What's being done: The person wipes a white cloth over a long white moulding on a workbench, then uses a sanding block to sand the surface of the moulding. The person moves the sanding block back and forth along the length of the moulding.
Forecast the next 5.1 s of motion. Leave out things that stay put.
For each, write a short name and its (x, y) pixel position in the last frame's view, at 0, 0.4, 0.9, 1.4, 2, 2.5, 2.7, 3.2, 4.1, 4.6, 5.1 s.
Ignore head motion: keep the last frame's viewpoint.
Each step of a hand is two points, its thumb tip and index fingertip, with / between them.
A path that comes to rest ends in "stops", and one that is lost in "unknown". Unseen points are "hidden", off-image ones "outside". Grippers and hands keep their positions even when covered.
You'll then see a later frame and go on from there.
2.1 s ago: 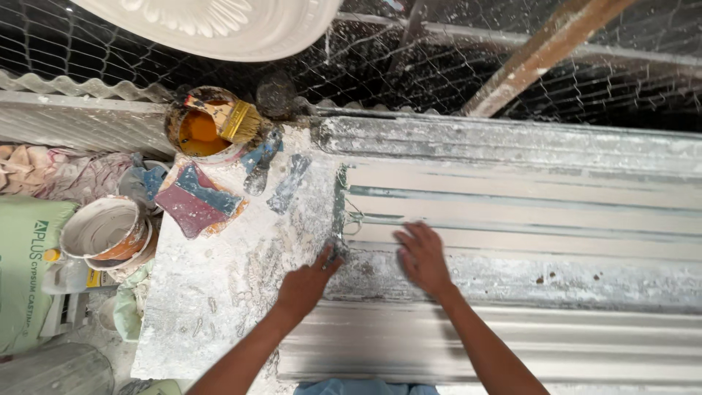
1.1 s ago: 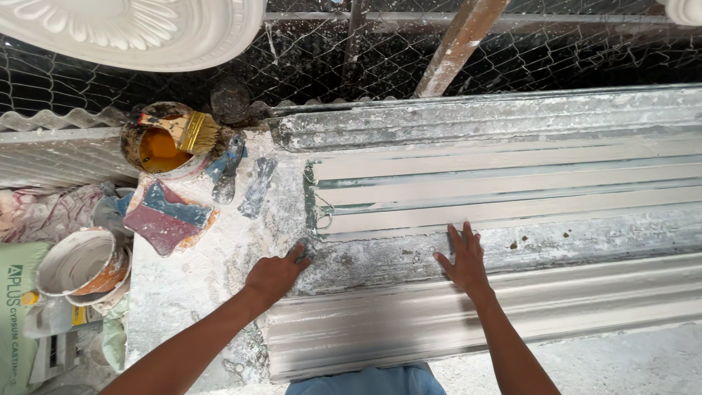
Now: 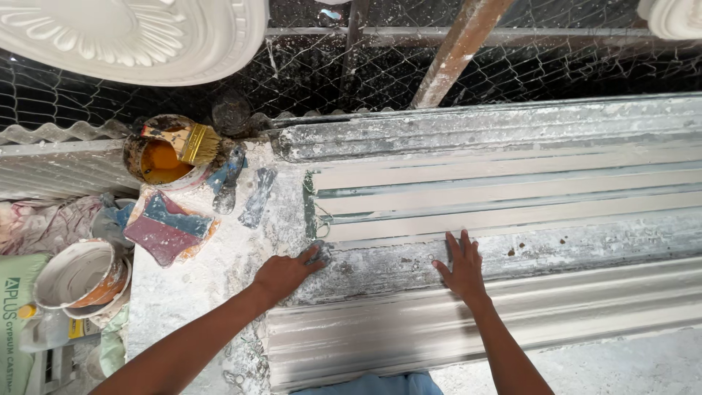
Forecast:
small grey metal scraper: (319, 255) (326, 248) (326, 246) (320, 247) (330, 248) (337, 248) (344, 245) (340, 247) (349, 246) (320, 247) (344, 267)
left hand: (294, 270)/(328, 259) (296, 264)/(327, 259) (301, 259)/(334, 257) (294, 258)/(329, 259) (311, 258)/(343, 258) (322, 261)/(346, 258) (319, 263)/(346, 256) (333, 259)/(357, 256) (337, 261)/(358, 255) (302, 258)/(340, 252) (330, 284)/(340, 268)

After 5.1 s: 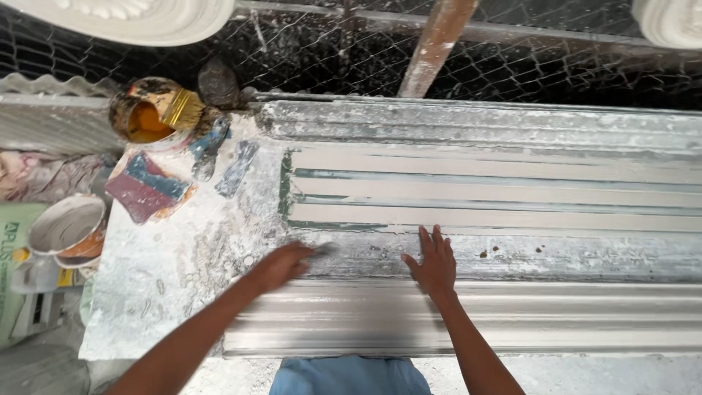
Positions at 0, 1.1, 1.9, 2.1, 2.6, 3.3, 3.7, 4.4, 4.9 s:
small grey metal scraper: (319, 250) (369, 243) (370, 233) (341, 235) (358, 235) (374, 235) (403, 228) (422, 230) (315, 241)
left hand: (303, 265)/(315, 251) (351, 254)/(366, 245) (337, 243)/(370, 248) (337, 242)/(366, 245) (337, 241)/(372, 244) (345, 240)/(382, 244) (389, 239)/(403, 234) (401, 240)/(420, 242) (321, 248)/(323, 238)
right hand: (401, 256)/(422, 227) (413, 259)/(429, 230) (445, 254)/(462, 227) stops

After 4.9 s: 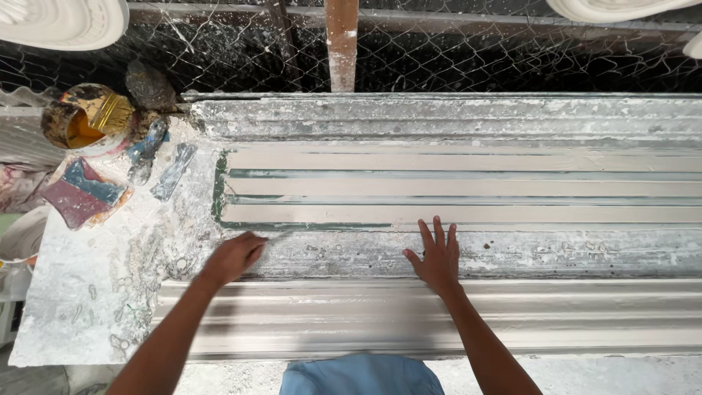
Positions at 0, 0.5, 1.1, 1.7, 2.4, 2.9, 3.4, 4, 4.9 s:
small grey metal scraper: (268, 242) (366, 239) (330, 236) (369, 231) (384, 229) (347, 235) (358, 232) (402, 232) (413, 233)
left hand: (273, 249)/(277, 240) (360, 249)/(372, 236) (308, 246)/(337, 242) (349, 243)/(370, 242) (369, 237)/(390, 240) (331, 241)/(363, 241) (354, 241)/(375, 233) (376, 241)/(399, 240) (392, 246)/(408, 243)
right hand: (404, 251)/(421, 221) (412, 258)/(425, 225) (443, 253)/(470, 221) (446, 253)/(474, 221) (439, 255)/(465, 222) (445, 253)/(463, 219) (451, 252)/(476, 218) stops

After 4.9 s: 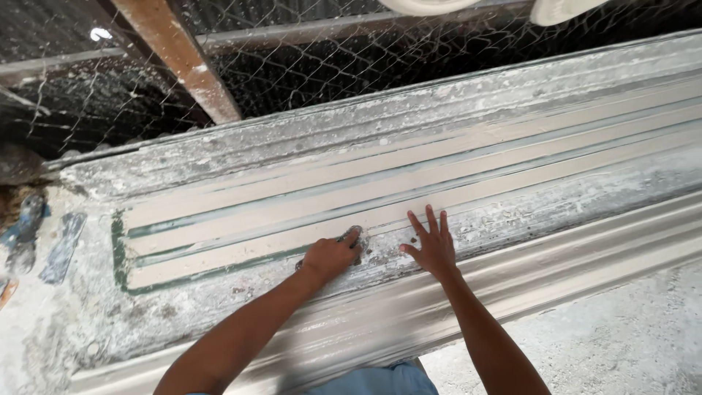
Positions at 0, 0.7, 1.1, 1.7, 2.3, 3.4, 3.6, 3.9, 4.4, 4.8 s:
small grey metal scraper: (351, 240) (336, 244) (333, 244) (362, 236) (373, 229) (368, 233) (400, 223) (388, 231) (412, 223) (426, 221)
left hand: (333, 259)/(349, 251) (331, 257)/(349, 249) (330, 256)/(345, 250) (356, 250)/(366, 248) (356, 243)/(376, 237) (359, 246)/(381, 237) (379, 237)/(399, 232) (376, 244)/(389, 240) (393, 240)/(410, 233) (410, 239)/(419, 233)
right hand: (399, 249)/(410, 213) (397, 248)/(408, 212) (413, 246)/(430, 208) (413, 245)/(430, 208) (430, 244)/(433, 207) (451, 237)/(459, 198) stops

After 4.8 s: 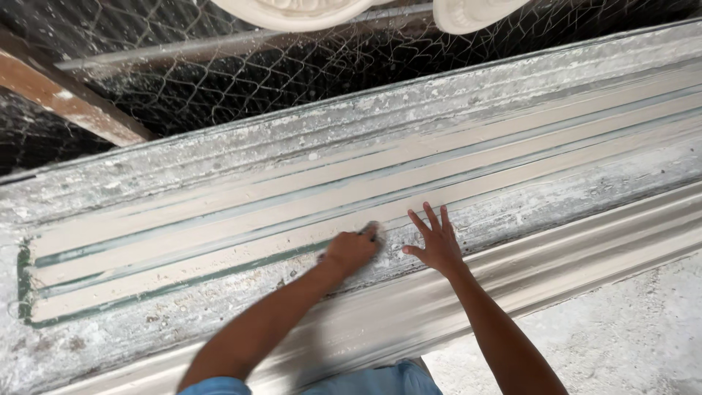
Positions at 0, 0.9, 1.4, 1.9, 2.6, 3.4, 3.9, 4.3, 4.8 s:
small grey metal scraper: (371, 235) (369, 230) (384, 225) (369, 232) (344, 245) (386, 235) (415, 225) (370, 231) (370, 233)
left hand: (354, 254)/(364, 247) (352, 247)/(366, 242) (367, 241)/(383, 236) (348, 247)/(370, 240) (332, 256)/(366, 244) (372, 249)/(373, 243) (406, 240)/(405, 235) (351, 249)/(375, 236) (360, 246)/(381, 239)
right hand: (401, 252)/(410, 212) (400, 252)/(408, 212) (397, 254)/(406, 212) (402, 251)/(409, 212) (446, 237)/(449, 200) (454, 234)/(458, 194) (456, 230)/(460, 192) (461, 228)/(477, 189) (459, 231)/(474, 191)

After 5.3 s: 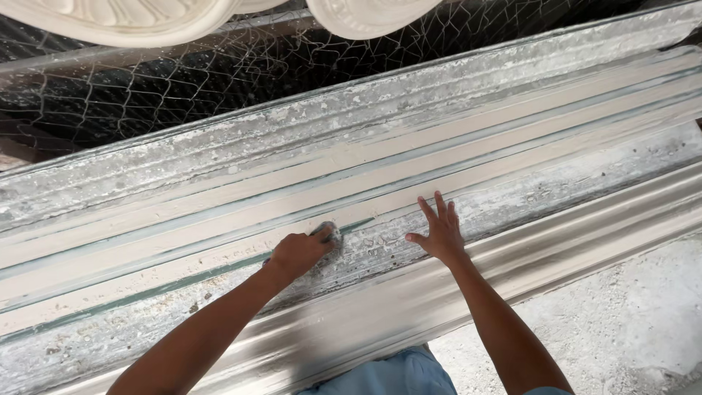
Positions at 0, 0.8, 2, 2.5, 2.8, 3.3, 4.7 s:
small grey metal scraper: (326, 236) (349, 227) (376, 219) (295, 261) (382, 231) (421, 216) (395, 216)
left hand: (319, 249)/(338, 242) (328, 244)/(354, 236) (360, 233)/(382, 228) (300, 268)/(299, 265) (374, 240)/(375, 235) (410, 228)/(408, 226) (386, 229)/(407, 219)
right hand: (405, 238)/(420, 197) (405, 237)/(412, 200) (433, 221)/(447, 187) (434, 223)/(448, 188) (435, 221)/(450, 186) (435, 223)/(445, 189) (472, 210)/(484, 176)

